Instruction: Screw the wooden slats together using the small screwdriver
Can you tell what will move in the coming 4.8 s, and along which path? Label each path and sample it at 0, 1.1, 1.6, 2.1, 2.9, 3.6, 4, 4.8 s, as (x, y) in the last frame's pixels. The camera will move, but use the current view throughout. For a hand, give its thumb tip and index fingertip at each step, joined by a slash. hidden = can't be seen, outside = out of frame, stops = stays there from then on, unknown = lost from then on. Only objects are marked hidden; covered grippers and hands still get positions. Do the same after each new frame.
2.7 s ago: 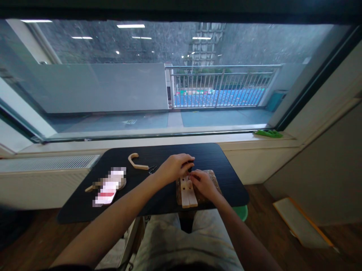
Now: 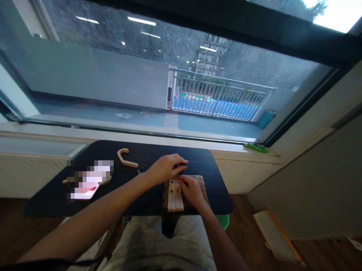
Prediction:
right hand: (179, 180)/(174, 181) (182, 176)/(182, 180) stops

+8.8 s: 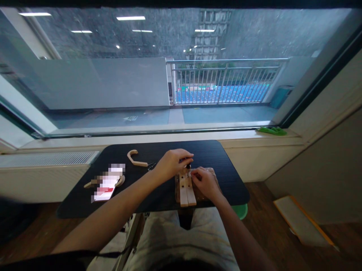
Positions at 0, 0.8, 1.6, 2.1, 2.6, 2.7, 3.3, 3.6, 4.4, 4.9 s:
left hand: (192, 160)/(194, 157) (189, 160)/(194, 156) (192, 161)/(195, 156) (190, 160)/(192, 153) (190, 160)/(194, 156) (190, 160)/(194, 156) (190, 161)/(194, 156) (192, 162)/(194, 157) (192, 159)/(194, 158) (192, 161)/(187, 161)
right hand: (193, 175)/(190, 176) (193, 174)/(191, 175) (193, 173)/(191, 173) (194, 173)/(191, 174) (190, 177)/(190, 166) (189, 179)/(189, 166) (188, 180)/(189, 169) stops

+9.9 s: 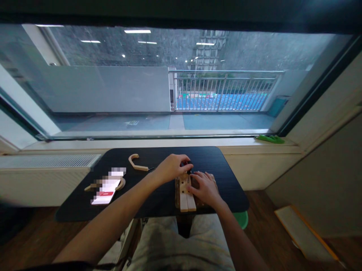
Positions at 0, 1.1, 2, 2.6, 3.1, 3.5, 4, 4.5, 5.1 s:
right hand: (188, 186)/(189, 176) (187, 189)/(189, 176) (187, 189)/(188, 176) (186, 189)/(189, 176) (187, 188)/(189, 176) (187, 188)/(189, 173) (188, 188)/(189, 175) (191, 183)/(190, 177) (195, 178)/(192, 180)

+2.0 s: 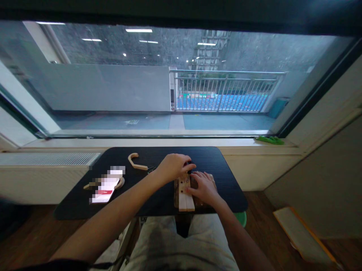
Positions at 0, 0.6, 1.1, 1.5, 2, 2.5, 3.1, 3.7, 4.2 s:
right hand: (186, 188)/(188, 176) (186, 188)/(188, 175) (186, 188)/(188, 176) (187, 188)/(188, 173) (187, 188)/(188, 175) (190, 183)/(190, 177) (195, 178)/(191, 180) (187, 186)/(186, 179) (187, 186)/(186, 180)

